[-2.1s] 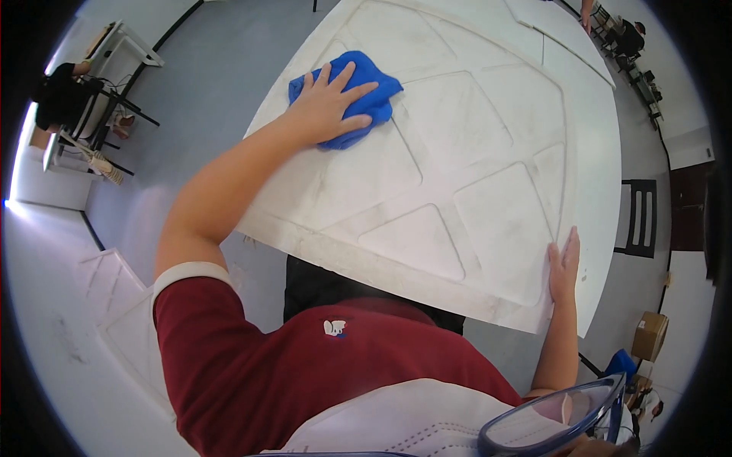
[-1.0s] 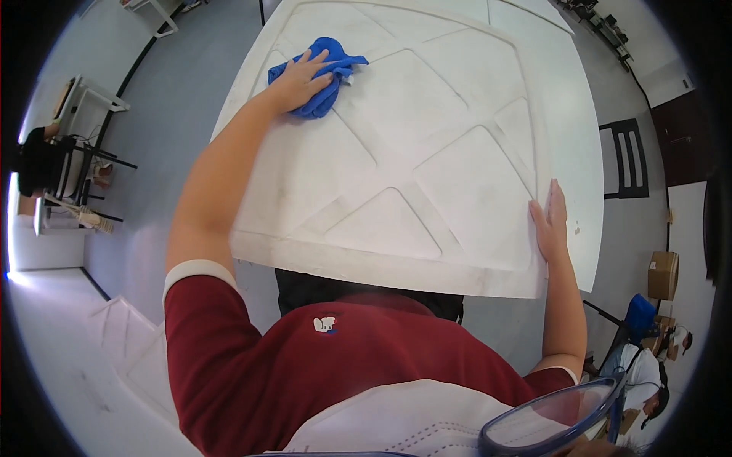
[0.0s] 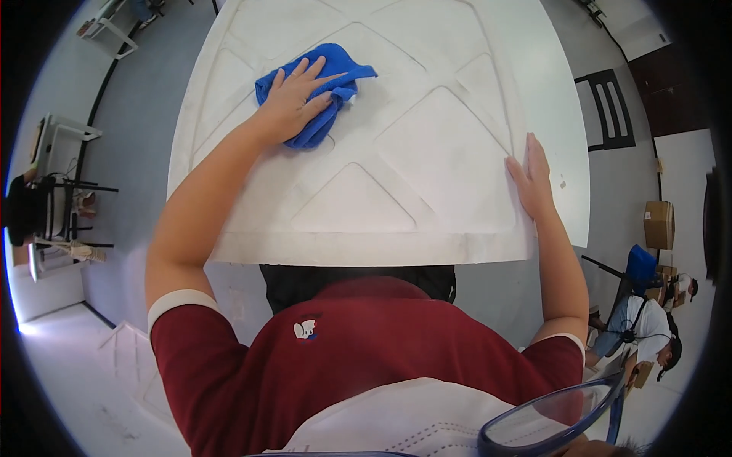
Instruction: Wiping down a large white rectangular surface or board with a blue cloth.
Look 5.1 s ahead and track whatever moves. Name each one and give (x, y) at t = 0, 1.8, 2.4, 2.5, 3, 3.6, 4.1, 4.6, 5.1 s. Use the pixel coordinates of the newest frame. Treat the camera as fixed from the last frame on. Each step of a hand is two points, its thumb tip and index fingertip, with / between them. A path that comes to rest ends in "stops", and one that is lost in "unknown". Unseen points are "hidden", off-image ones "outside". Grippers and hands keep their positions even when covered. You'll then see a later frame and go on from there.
blue cloth: (311, 95) (340, 60) (458, 106) (457, 107) (479, 137) (488, 111) (496, 80) (482, 132) (506, 193)
left hand: (327, 103)/(342, 80) (368, 63)/(363, 40) (476, 122)/(486, 100) (475, 122)/(484, 99) (500, 106)/(482, 79) (97, 257)/(97, 239) (265, 278)/(281, 250) (275, 253)/(292, 244) (281, 253)/(293, 246)

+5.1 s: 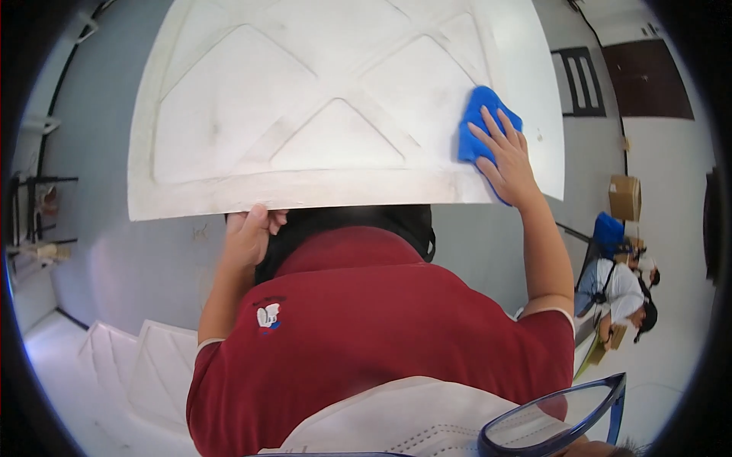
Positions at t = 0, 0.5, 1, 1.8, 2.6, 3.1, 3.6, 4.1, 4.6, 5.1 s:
blue cloth: (489, 139) (410, 132) (330, 129) (222, 142) (188, 117) (226, 56) (275, 33) (302, 23) (392, 16) (395, 19)
left hand: (259, 203)/(272, 195) (272, 202)/(284, 200) (290, 215)/(291, 187) (295, 224)/(302, 195) (292, 224)/(299, 208) (268, 211)/(264, 200) (265, 209)/(260, 195) (259, 203)/(251, 191) (271, 205)/(268, 193) (266, 198)/(263, 188)
right hand: (482, 158)/(472, 127) (405, 175)/(375, 148) (329, 183)/(294, 156) (226, 188)/(191, 178) (171, 154)/(146, 138) (196, 79)/(192, 46) (244, 48)/(240, 21) (270, 30)/(277, 3) (364, 13)/outside (368, 11)/outside

